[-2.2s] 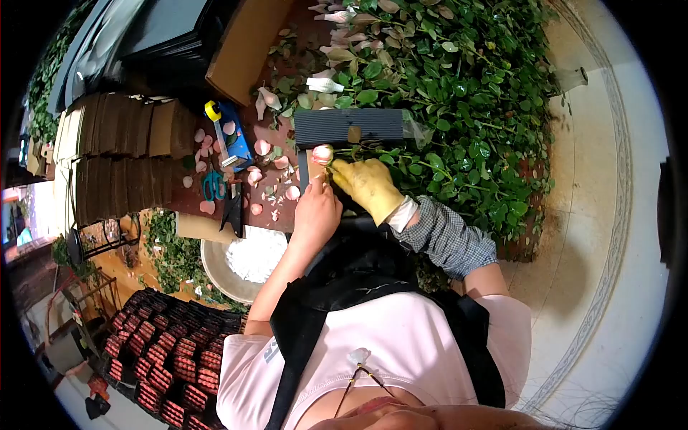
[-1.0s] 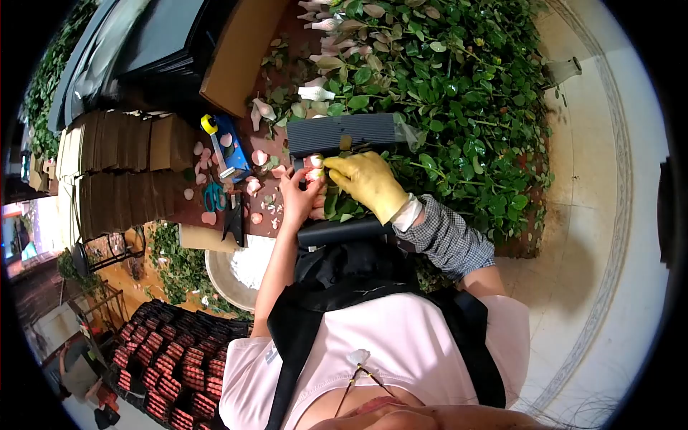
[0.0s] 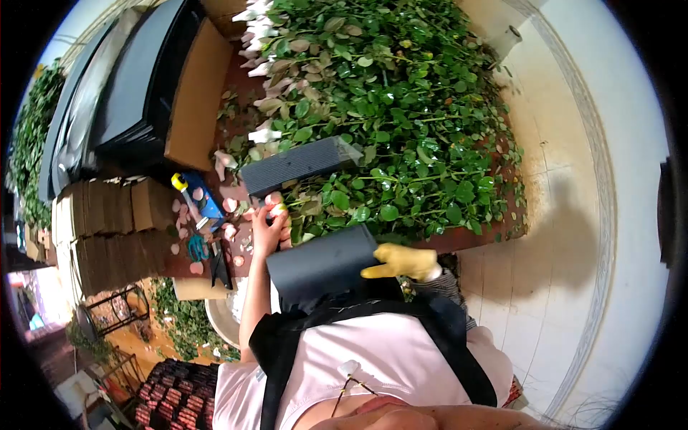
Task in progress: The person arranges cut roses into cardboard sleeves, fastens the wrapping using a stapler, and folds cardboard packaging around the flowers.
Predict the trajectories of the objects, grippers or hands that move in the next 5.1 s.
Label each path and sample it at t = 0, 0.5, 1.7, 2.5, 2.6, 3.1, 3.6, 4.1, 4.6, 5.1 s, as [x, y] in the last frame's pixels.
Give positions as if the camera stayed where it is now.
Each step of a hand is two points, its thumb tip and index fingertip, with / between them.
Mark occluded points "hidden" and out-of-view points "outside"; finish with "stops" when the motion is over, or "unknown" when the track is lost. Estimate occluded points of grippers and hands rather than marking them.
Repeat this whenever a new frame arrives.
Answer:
black corrugated wrapping sheet: [320, 261] [300, 220] [310, 205] stops
small brown cardboard divider: hidden hidden [275, 228] [287, 215] [288, 213] [288, 212] [282, 205] stops
pair of long-stemmed roses: hidden hidden hidden hidden hidden [365, 73] [368, 208] [356, 217] [365, 216] [361, 219]
left hand: [284, 215]/[274, 209] [202, 227]/[210, 224] [270, 219]/[276, 223] [308, 258]/[294, 226] [308, 257]/[297, 236] [308, 258]/[297, 235] [263, 209]/[281, 207] [296, 244]/[297, 227] [287, 216]/[289, 215] [298, 235]/[297, 213]
right hand: [365, 276]/[350, 256] [301, 220]/[277, 201] [299, 205]/[294, 198] [317, 191]/[299, 182] [336, 147]/[326, 136] [378, 76]/[373, 66] [402, 207]/[395, 202] [367, 203]/[359, 188] [387, 216]/[370, 209] [380, 220]/[369, 207]

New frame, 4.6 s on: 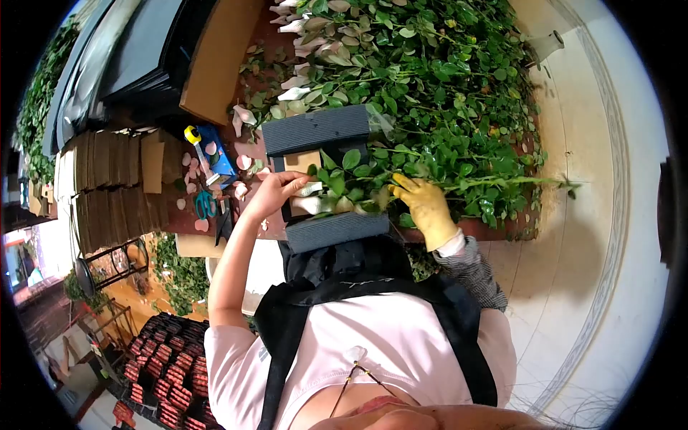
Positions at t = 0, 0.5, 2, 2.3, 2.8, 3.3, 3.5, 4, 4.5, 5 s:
long-stemmed rose: hidden hidden [396, 85] [395, 62] [394, 38] [406, 136] [396, 174] [393, 180] [385, 177] hidden
long-stemmed rose: hidden hidden hidden hidden hidden hidden hidden hidden [409, 105] [395, 117]
white mesh bud sleeve: hidden hidden hidden [288, 75] [251, 36] [285, 140] [296, 165] hidden hidden hidden
left hand: [306, 181]/[307, 180] [315, 203]/[317, 179] [311, 214]/[305, 197] [307, 202]/[305, 192] [303, 204]/[305, 187] [306, 203]/[307, 184] [308, 206]/[305, 195] [303, 206]/[311, 179] stops
right hand: [409, 195]/[393, 185] [402, 199]/[393, 183] [404, 77]/[401, 72] [415, 61]/[408, 54] [429, 42]/[414, 26] [453, 139]/[438, 130] [418, 172]/[412, 169] [419, 175]/[410, 167] [411, 115]/[407, 97] [444, 130]/[431, 117]

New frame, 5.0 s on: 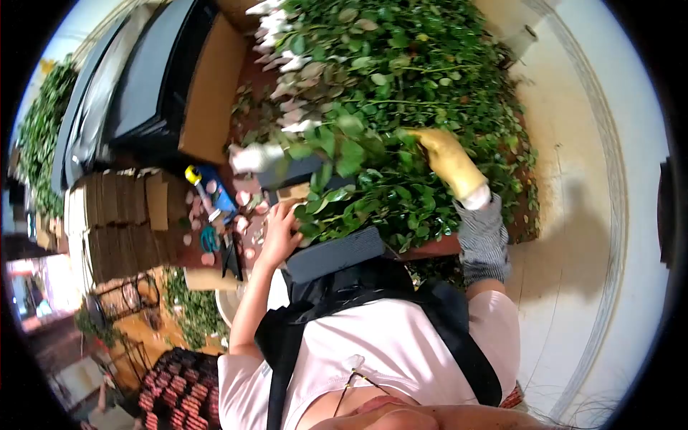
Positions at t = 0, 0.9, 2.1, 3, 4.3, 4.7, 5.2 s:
long-stemmed rose: [371, 142] [375, 188] [354, 192] stops
long-stemmed rose: hidden hidden [410, 76] [373, 180] [339, 179] stops
white mesh bud sleeve: hidden hidden hidden hidden [302, 236] [240, 231] hidden
white mesh bud sleeve: hidden hidden hidden hidden [296, 221] [296, 221] [233, 223]
white mesh bud sleeve: hidden hidden [300, 69] [278, 192] [288, 192] stops
left hand: [297, 233]/[301, 205] [309, 223]/[301, 197] [309, 227]/[300, 202] [308, 226]/[298, 202] [292, 238]/[285, 239] [236, 231]/[242, 232] [213, 225]/[220, 228]
right hand: [420, 148]/[405, 137] [404, 181]/[400, 170] [449, 80]/[445, 69] [405, 178]/[397, 168] [325, 233]/[327, 226] [321, 233]/[321, 228] [316, 227]/[323, 222]

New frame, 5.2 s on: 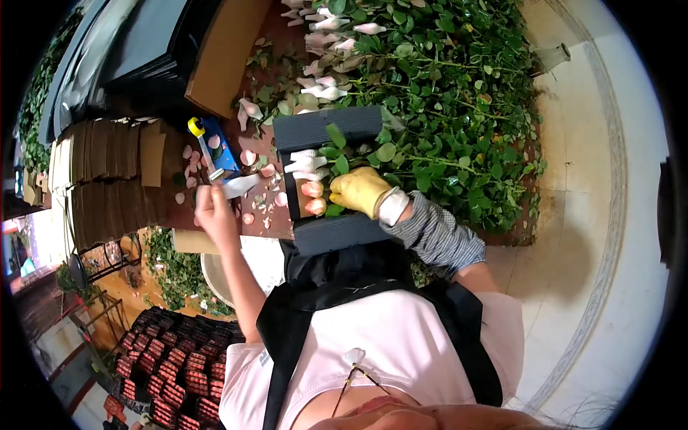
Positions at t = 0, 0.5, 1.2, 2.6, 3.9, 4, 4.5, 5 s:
left hand: [216, 186]/[225, 190] [294, 171]/[293, 173] [304, 163]/[296, 162] [264, 217]/[268, 220] [312, 213]/[307, 201] [312, 213]/[306, 200] [293, 186]/[287, 177] [309, 177]/[294, 163]
right hand: [332, 201]/[338, 196] [338, 176]/[339, 172] [337, 159]/[337, 157] [331, 184]/[329, 173] [312, 187]/[323, 181] [314, 190]/[323, 182] [316, 176]/[318, 162] [311, 168]/[302, 153]

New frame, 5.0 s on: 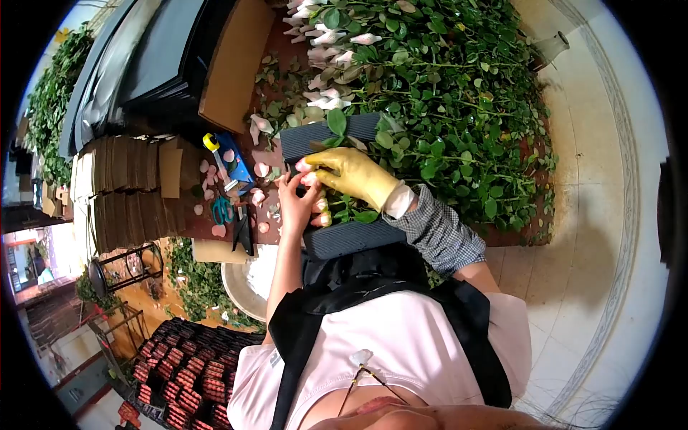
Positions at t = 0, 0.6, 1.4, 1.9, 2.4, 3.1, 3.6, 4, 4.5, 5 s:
black corrugated wrapping sheet: [342, 185] [342, 185] [342, 185] [342, 185] [342, 185] [343, 202] [344, 189] [339, 181] [341, 191] [341, 190]
small brown cardboard divider: hidden hidden [172, 157] [255, 197] [320, 189] [328, 193] [324, 193] hidden hidden hidden
left hand: [317, 184]/[303, 172] [269, 188]/[269, 184] [184, 170]/[162, 166] [246, 185]/[255, 180] [314, 193]/[295, 160] [334, 213]/[322, 167] [324, 206]/[323, 168] [323, 218]/[325, 179] [325, 212]/[320, 177] [324, 203]/[309, 184]
right hand: [315, 174]/[306, 160] [336, 189]/[330, 166] [320, 204]/[321, 193] [320, 204]/[323, 194] [332, 187]/[338, 181] [385, 241]/[377, 234] [339, 227]/[343, 218] [333, 183]/[335, 172] [339, 155]/[335, 144] [361, 189]/[361, 158]

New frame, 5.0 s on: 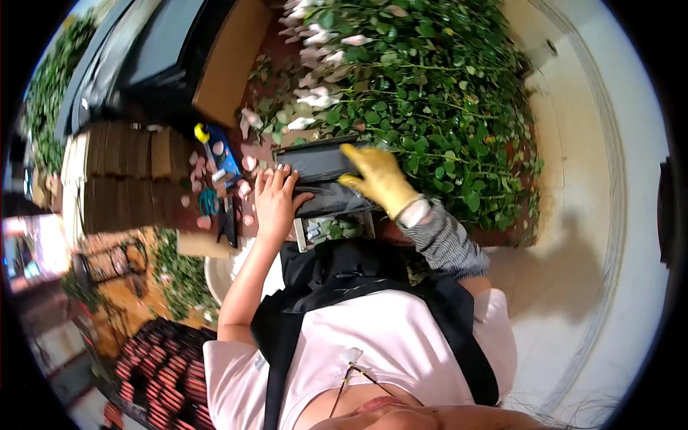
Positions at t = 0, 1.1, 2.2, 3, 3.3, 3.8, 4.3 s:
black corrugated wrapping sheet: [326, 181] [312, 180] [311, 184] [308, 182] [309, 178] [315, 178] [323, 175]
black stapler: [227, 221] [222, 206] [256, 239] [235, 216] [256, 190] [263, 187] [361, 184]
left hand: [308, 193]/[295, 174] [242, 223]/[235, 208] [252, 245]/[256, 219] [236, 217]/[239, 196] [269, 191]/[277, 191] [275, 181]/[280, 188] [339, 231]/[331, 181]
right hand: [345, 180]/[346, 150] [307, 188]/[294, 177] [306, 187]/[294, 179] [304, 186]/[293, 179] [300, 186]/[289, 177] [301, 184]/[292, 177] [356, 212]/[350, 207]

